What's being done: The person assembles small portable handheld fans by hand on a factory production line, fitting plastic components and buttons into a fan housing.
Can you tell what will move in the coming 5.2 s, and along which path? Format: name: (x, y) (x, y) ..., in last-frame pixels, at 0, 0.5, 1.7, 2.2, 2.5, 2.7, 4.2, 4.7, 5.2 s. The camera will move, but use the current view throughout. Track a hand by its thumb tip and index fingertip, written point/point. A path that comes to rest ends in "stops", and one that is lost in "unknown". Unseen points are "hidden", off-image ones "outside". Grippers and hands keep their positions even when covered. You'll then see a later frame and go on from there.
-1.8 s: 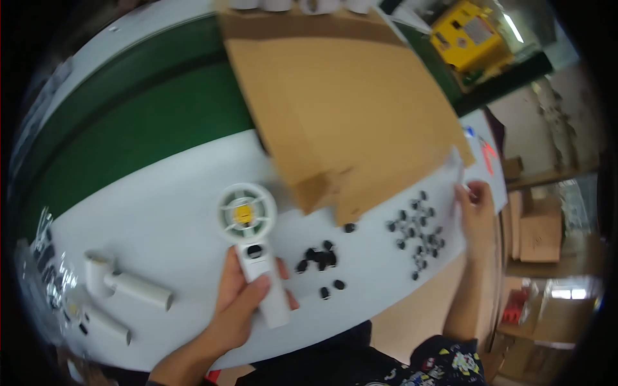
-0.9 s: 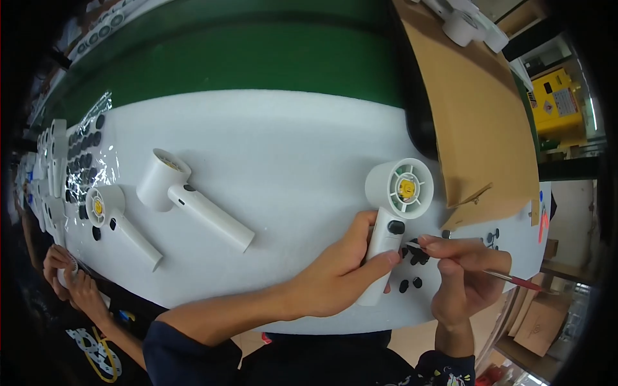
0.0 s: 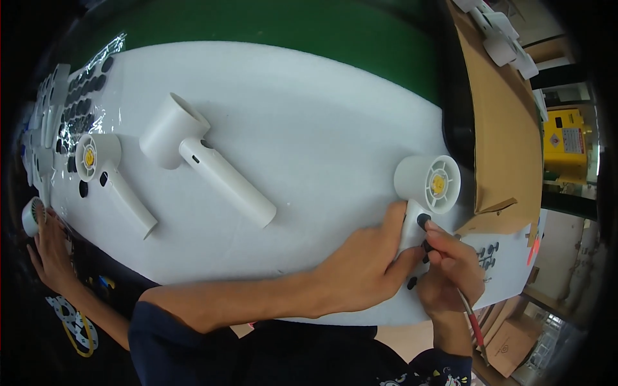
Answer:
white handheld fan: (420, 210) (406, 210) (121, 147) (128, 142) (132, 139) (132, 139) (132, 139) hidden hidden
white handheld fan: hidden hidden (508, 50) (508, 50) (492, 44) (499, 50) (415, 222) (415, 218) (409, 215)
thin red-handled tool: (467, 309) (546, 281) (516, 259) stops
black oval button: (424, 221) (403, 219) hidden hidden hidden hidden (131, 148) hidden hidden
black oval button: hidden hidden (427, 283) (427, 283) hidden hidden (426, 238) (428, 231) (417, 221)
left hand: (414, 253)/(404, 219) (409, 223)/(411, 216) (111, 151)/(108, 155) (442, 5)/(460, 0) (458, 25)/(476, 18) (470, 34)/(487, 30) (413, 253)/(411, 224) (401, 250)/(393, 212) (406, 245)/(403, 213)
right hand: (432, 250)/(446, 257) (539, 273)/(540, 267) (504, 270)/(507, 265) (463, 287)/(471, 285) (403, 283)/(413, 275) (406, 286)/(413, 279) (423, 247)/(433, 239) (427, 244)/(443, 246) (511, 259)/(507, 271)

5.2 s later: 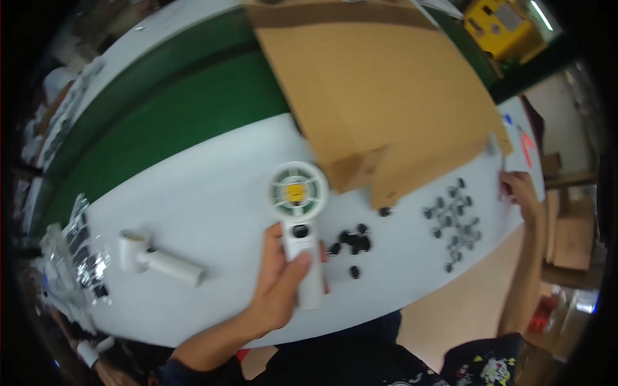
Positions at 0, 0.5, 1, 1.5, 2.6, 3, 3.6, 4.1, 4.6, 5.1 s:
white handheld fan: (300, 226) (314, 221) (328, 215) (311, 205) (96, 281) (98, 279) (100, 275) stops
white handheld fan: hidden hidden hidden hidden outside outside (342, 64) (384, 53) (343, 256) (338, 252)
thin red-handled tool: (503, 176) (417, 261) (399, 291) (472, 358) (493, 172) stops
black oval button: (300, 231) (313, 228) (327, 225) (312, 211) hidden hidden hidden hidden (105, 270) (105, 270)
black oval button: hidden hidden hidden hidden hidden hidden (361, 229) (394, 256) (351, 274) (345, 267)
left hand: (308, 253)/(302, 224) (315, 254)/(310, 223) (327, 253)/(316, 228) (316, 238)/(309, 214) (103, 282)/(94, 282) (219, 25)/outside (335, 87)/(339, 38) (375, 92)/(365, 65) (349, 288)/(350, 258) (346, 286)/(334, 253)
right hand: (504, 175)/(506, 189) (377, 252)/(395, 249) (335, 252)/(349, 267) (408, 284)/(419, 282) (493, 184)/(492, 179) (380, 273)/(385, 255) (361, 251)/(368, 247) (402, 263)/(403, 260) (367, 282)/(366, 279) (350, 276)/(350, 265)

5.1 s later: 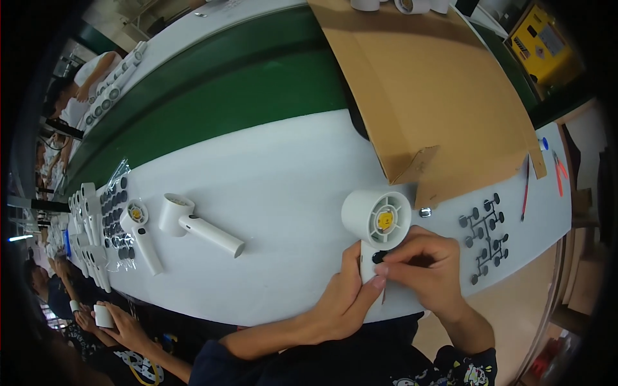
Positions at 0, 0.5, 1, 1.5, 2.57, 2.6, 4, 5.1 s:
white handheld fan: (375, 246) (375, 248) (381, 253) (348, 236) (351, 232) (352, 231) (360, 231) (362, 229)
thin red-handled tool: (525, 191) (525, 191) (525, 191) (529, 201) (410, 269) (410, 270) (436, 237) (424, 299)
black oval button: (380, 257) (380, 258) (386, 263) (346, 245) (360, 238) (362, 238) (371, 238) (372, 235)
left hand: (377, 279)/(371, 246) (378, 282)/(373, 246) (381, 286)/(369, 250) (345, 260)/(348, 244) (360, 259)/(366, 235) (361, 259)/(367, 235) (366, 261)/(371, 237) (371, 262)/(360, 230)
right hand: (383, 267)/(385, 256) (394, 266)/(390, 257) (384, 273)/(401, 265) (526, 205)/(529, 211) (374, 246)/(362, 236) (374, 245)/(364, 236) (413, 245)/(407, 237) (374, 258)/(378, 262)

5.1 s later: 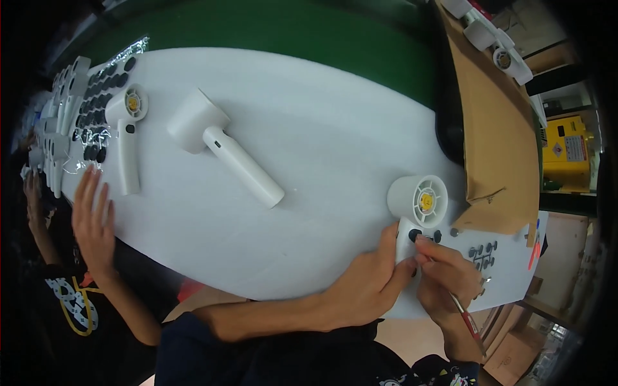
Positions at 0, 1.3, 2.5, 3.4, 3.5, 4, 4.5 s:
white handheld fan: (411, 227) (239, 184) hidden hidden (151, 136) stops
white handheld fan: hidden (520, 54) (505, 48) (556, 139) (569, 159) (411, 217) (408, 218)
thin red-handled tool: (460, 307) hidden (510, 268) stops
black oval button: (415, 235) hidden hidden hidden hidden (151, 140) (151, 140)
black oval button: hidden hidden hidden hidden (436, 252) (428, 257) (421, 223)
left hand: (408, 262)/(401, 227) (204, 207)/(236, 189) (478, 42)/(487, 20) (531, 135)/(523, 119) (542, 133)/(525, 132) (410, 246)/(412, 222) (416, 252)/(412, 222)

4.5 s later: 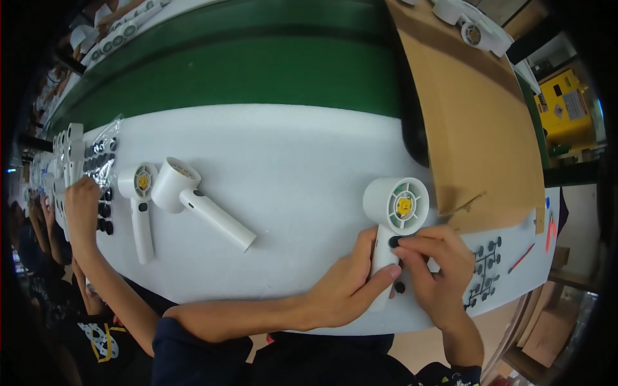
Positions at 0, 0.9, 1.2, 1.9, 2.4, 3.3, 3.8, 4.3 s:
white handheld fan: (390, 233) (396, 237) (391, 234) (400, 236) (393, 232) (350, 196) (329, 185) (287, 188)
thin red-handled tool: (521, 259) (535, 274) (492, 294) (473, 296) (448, 312) (536, 289) (529, 279) hidden
black oval button: (395, 241) (395, 244) (393, 241) (411, 246) (406, 242) (346, 197) (315, 187) hidden
left hand: (395, 270)/(392, 238) (395, 268)/(398, 238) (390, 267)/(394, 239) (401, 269)/(400, 242) (396, 269)/(390, 237) (346, 197)/(354, 195) (329, 188)/(339, 186) (272, 201)/(290, 200)
right hand: (402, 250)/(407, 243) (536, 273)/(533, 273) (477, 284)/(488, 286) (426, 268)/(441, 282) (405, 265)/(422, 274) (534, 283)/(537, 277) (525, 269)/(523, 265) (522, 277)/(521, 273)

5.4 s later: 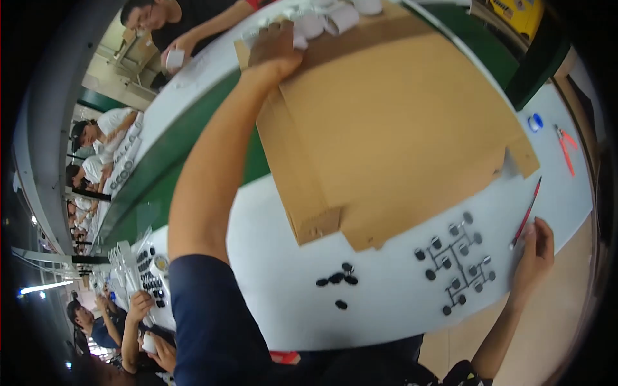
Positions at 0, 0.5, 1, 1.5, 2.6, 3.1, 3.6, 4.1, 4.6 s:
white handheld fan: (293, 37) (366, 127) (192, 196) (275, 256) hidden (281, 258) (297, 265) (297, 267) (292, 267)
black oval button: hidden (351, 279) (377, 276) (396, 292) (400, 290) (397, 286) (303, 272) stops
left hand: (306, 48)/(294, 22) (353, 130)/(382, 108) (201, 208)/(234, 179) (268, 256)/(297, 258) unknown
right hand: (533, 229)/(536, 220) (370, 292)/(372, 282) (383, 279)/(384, 272) (404, 295)/(400, 291) (403, 302)/(403, 292) (405, 290)/(400, 287) (318, 282)/(301, 272) (315, 284)/(301, 273) (365, 285)/(374, 287)

